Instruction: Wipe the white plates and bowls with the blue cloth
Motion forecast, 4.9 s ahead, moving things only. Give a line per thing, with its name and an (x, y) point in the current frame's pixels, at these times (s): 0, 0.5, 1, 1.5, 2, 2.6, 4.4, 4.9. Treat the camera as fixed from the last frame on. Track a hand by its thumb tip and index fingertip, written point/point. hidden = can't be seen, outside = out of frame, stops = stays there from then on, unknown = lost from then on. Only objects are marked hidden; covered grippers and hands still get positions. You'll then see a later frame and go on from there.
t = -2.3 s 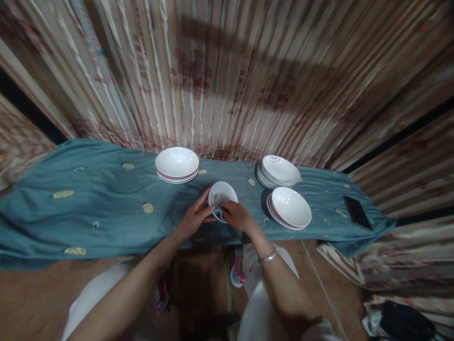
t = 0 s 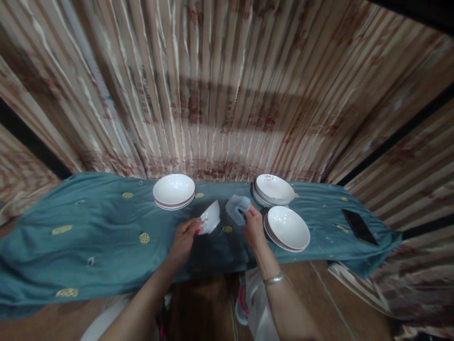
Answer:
blue cloth: (238, 209) (201, 216) (206, 210) (219, 204) (214, 214) (211, 217) (210, 212) (227, 210)
left hand: (203, 219)/(204, 222) (197, 220)/(200, 219) (196, 215)/(202, 219) (193, 212)/(202, 215) (191, 215)/(199, 212) (188, 214)/(199, 209) unknown
right hand: (239, 205)/(235, 202) (199, 228)/(194, 209) (211, 203)/(207, 194) (217, 198)/(213, 196) (219, 206)/(216, 201) (209, 226)/(219, 210) (213, 220)/(207, 204) (228, 206)/(221, 198)

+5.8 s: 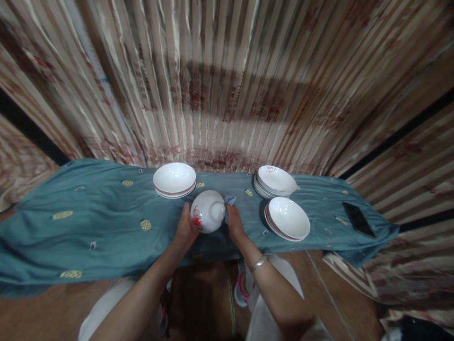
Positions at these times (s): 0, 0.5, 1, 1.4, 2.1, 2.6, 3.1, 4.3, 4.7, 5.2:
white bowl with red flowers: (209, 211) (209, 213) (207, 211) (204, 208) (210, 207) (206, 208) (207, 206) (219, 214) (223, 213) (217, 210)
blue cloth: (229, 204) (226, 207) (218, 214) (208, 217) (203, 212) (210, 218) (213, 217) (223, 209) (234, 203) (234, 210)
left hand: (189, 202)/(205, 198) (191, 206)/(205, 202) (190, 205)/(204, 199) (189, 202)/(207, 198) (193, 205)/(205, 201) (188, 203)/(208, 199) (189, 199)/(207, 195) (212, 207)/(216, 219) (210, 206)/(214, 221) (203, 202)/(210, 205)
right hand: (227, 203)/(221, 198) (225, 209)/(226, 201) (214, 222)/(223, 206) (207, 231)/(212, 210) (205, 227)/(194, 213) (213, 234)/(200, 220) (218, 228)/(208, 215) (228, 211)/(220, 196) (238, 199)/(231, 192) (231, 201)/(227, 198)

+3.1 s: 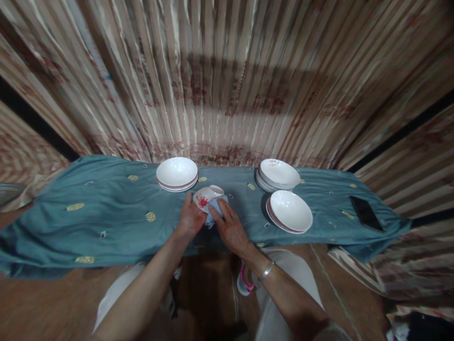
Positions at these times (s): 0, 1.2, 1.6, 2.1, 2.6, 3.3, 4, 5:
white bowl with red flowers: (209, 199) (220, 206) (224, 205) (218, 203) (214, 204) (209, 201) (210, 198) (217, 201)
blue cloth: (214, 209) (223, 201) (235, 196) (235, 203) (231, 203) (217, 208) (208, 207) (222, 201)
left hand: (191, 192)/(208, 188) (212, 200)/(217, 211) (211, 198)/(215, 213) (204, 195)/(212, 198) (197, 199)/(209, 193) (200, 197)/(207, 190) (196, 197)/(205, 196) (207, 193)/(216, 203)
right hand: (219, 220)/(209, 207) (228, 203)/(220, 189) (238, 192)/(232, 185) (232, 194)/(228, 192) (232, 198)/(229, 193) (215, 215)/(225, 199) (211, 223)/(203, 205) (226, 201)/(224, 187)

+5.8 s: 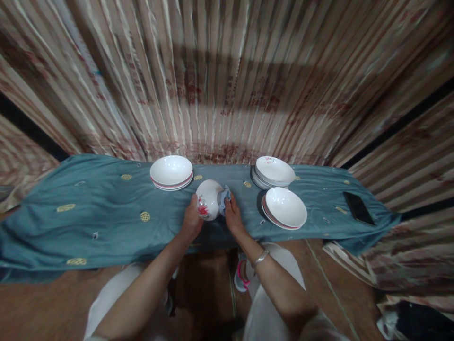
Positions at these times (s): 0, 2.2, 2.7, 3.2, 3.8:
blue cloth: (223, 199) (201, 206) (209, 199) (219, 194) (210, 203)
right hand: (227, 197)/(225, 190) (202, 224)/(197, 205) (211, 206)/(209, 188) (224, 191)/(221, 183) (216, 207)/(214, 194)

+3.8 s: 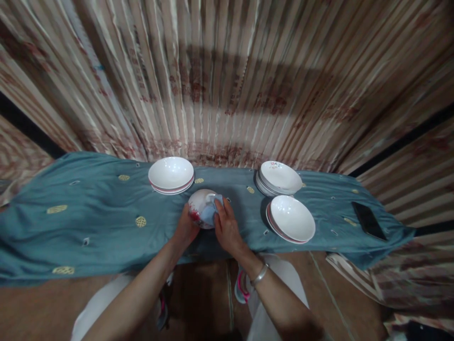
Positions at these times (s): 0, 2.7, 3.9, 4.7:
white bowl with red flowers: (204, 207) (214, 207) (212, 206) (221, 203)
blue cloth: (211, 210) (226, 195) (221, 220) (240, 223)
left hand: (191, 202)/(205, 195) (199, 197)/(208, 197) (208, 199)/(208, 199) (224, 218)/(230, 215)
right hand: (217, 214)/(215, 200) (226, 192)/(220, 185) (217, 219)/(226, 205) (237, 207)/(239, 218)

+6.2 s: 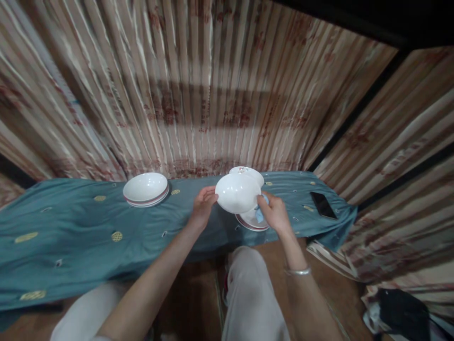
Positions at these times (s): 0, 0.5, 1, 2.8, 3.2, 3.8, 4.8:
white bowl with red flowers: (238, 192) (256, 206) (256, 209) stops
white bowl: (145, 187) (145, 187) (145, 187) (143, 188) (143, 189) hidden (189, 216)
blue cloth: (260, 212) (276, 226) (278, 228) (165, 208) (163, 209) (181, 214) (192, 217)
left hand: (219, 195)/(217, 190) (238, 208)/(239, 203) (239, 211)/(239, 205) unknown
right hand: (258, 196)/(253, 195) (274, 209)/(269, 206) (275, 211)/(270, 208) (158, 200)/(166, 186) (156, 199)/(163, 187) (173, 204)/(178, 192) (191, 221)/(191, 211)

